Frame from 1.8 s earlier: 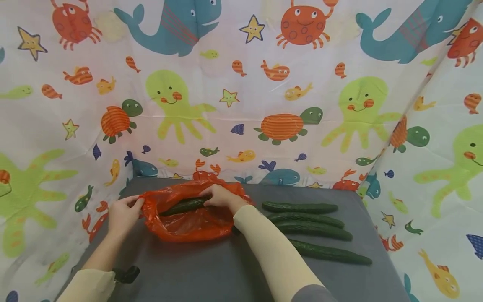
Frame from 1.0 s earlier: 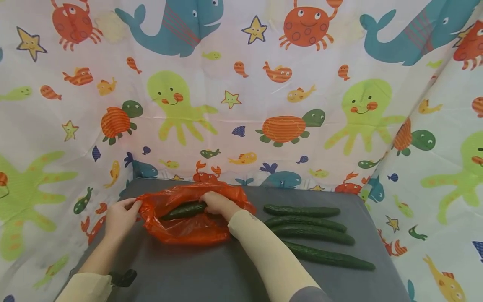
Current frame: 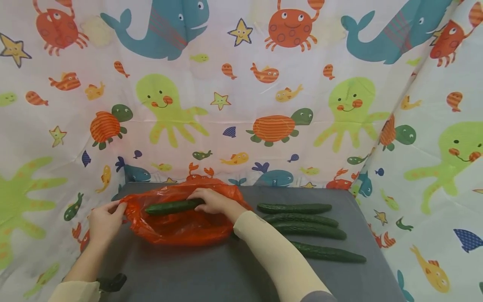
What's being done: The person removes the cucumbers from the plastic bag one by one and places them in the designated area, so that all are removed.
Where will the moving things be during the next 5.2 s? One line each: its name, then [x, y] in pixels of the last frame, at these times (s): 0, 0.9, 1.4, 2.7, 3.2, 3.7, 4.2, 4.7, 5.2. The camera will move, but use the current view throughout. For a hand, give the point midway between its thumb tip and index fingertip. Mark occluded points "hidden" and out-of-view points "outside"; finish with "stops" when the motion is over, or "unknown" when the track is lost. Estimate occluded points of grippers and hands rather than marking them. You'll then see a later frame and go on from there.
thick green cucumber: [180, 206] [166, 186] [184, 182] [283, 248] [305, 261] [306, 254] [306, 252] [306, 252] [310, 252]
right hand: [193, 204] [177, 194] [195, 191] [286, 249] [302, 257] [304, 252] [306, 251] [304, 250] [297, 231]

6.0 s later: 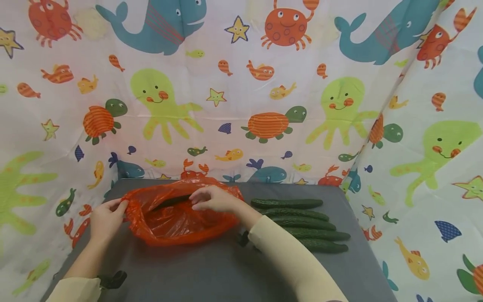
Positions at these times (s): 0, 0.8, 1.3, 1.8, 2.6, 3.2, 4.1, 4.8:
left hand: [131, 199] [130, 198] [132, 197] [132, 197] [134, 195] [127, 190] [143, 203] [134, 205]
right hand: [195, 204] [187, 197] [188, 193] [186, 198] [186, 200] [186, 196] [181, 199] [185, 196]

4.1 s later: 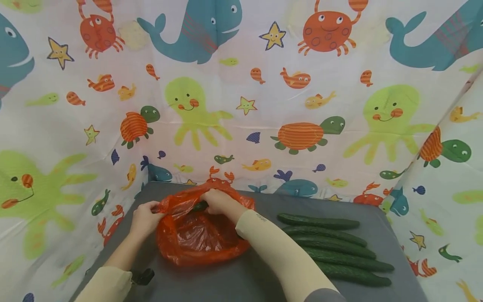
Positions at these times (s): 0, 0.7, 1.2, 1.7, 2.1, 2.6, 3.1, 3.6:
tapered green cucumber: [201, 206] [200, 205] [195, 201] [180, 198] [184, 179] [219, 190] [265, 217] [298, 258]
left hand: [169, 208] [161, 210] [163, 210] [162, 207] [159, 209] stops
right hand: [206, 206] [210, 203] [202, 203] [187, 201] [195, 185] [238, 194] [278, 219] [305, 260]

